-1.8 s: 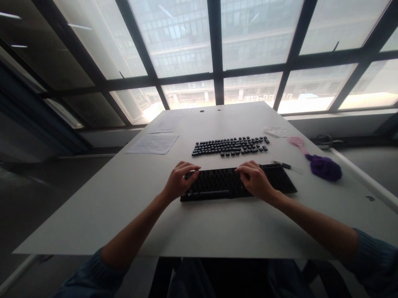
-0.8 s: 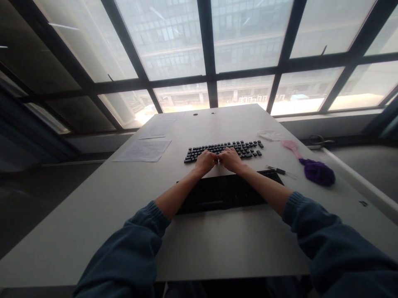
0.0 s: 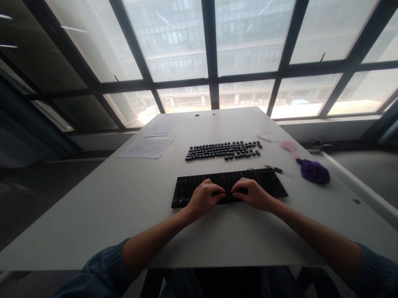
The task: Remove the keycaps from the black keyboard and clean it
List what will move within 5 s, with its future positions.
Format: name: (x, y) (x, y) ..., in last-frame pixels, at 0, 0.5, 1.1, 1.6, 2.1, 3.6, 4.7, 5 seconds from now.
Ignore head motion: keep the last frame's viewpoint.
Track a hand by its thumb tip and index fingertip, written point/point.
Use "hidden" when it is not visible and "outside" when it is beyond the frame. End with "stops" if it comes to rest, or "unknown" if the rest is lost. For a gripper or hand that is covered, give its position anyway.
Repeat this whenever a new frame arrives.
black keycap: (226, 159) (226, 159) (226, 159) (226, 159) (226, 159) (226, 158) (239, 192) (240, 193)
black keycap: (231, 158) (231, 158) (231, 158) (231, 158) (231, 158) (229, 158) (243, 191) (244, 191)
left hand: (224, 195)/(225, 192) (227, 199)/(227, 197) (228, 200)/(227, 199) (229, 199)/(227, 201) (228, 199)/(225, 203) (226, 158)/(228, 158) (239, 194)/(240, 192) (239, 194)/(241, 193)
right hand: (234, 194)/(232, 193) (233, 196)/(231, 197) (232, 197)/(234, 201) (232, 198)/(235, 201) (232, 198)/(235, 201) (230, 156)/(230, 159) (246, 192)/(244, 193) (245, 192)/(244, 193)

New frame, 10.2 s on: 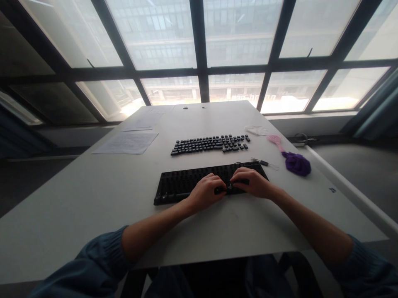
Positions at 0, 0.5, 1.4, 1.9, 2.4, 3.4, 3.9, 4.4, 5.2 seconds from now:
black keycap: (224, 151) (224, 151) (224, 151) (224, 151) (224, 149) (229, 185) (230, 185) (231, 187) (232, 189)
black keycap: (229, 150) (229, 150) (229, 150) (229, 150) (227, 149) (235, 184) stops
left hand: (225, 193)/(226, 191) (224, 191)/(226, 185) (213, 169)/(212, 168) (225, 150)/(226, 148) (224, 151)/(225, 151) (227, 188)/(229, 186) (228, 189)/(230, 187) (229, 190)/(231, 189) (232, 190)/(232, 192)
right hand: (235, 184)/(232, 184) (259, 163)/(260, 164) (253, 160)/(252, 157) (231, 150)/(229, 149) (228, 150)/(226, 152) (236, 187)/(234, 186) (235, 188)/(234, 188) (236, 189)/(234, 188) (236, 189)/(238, 192)

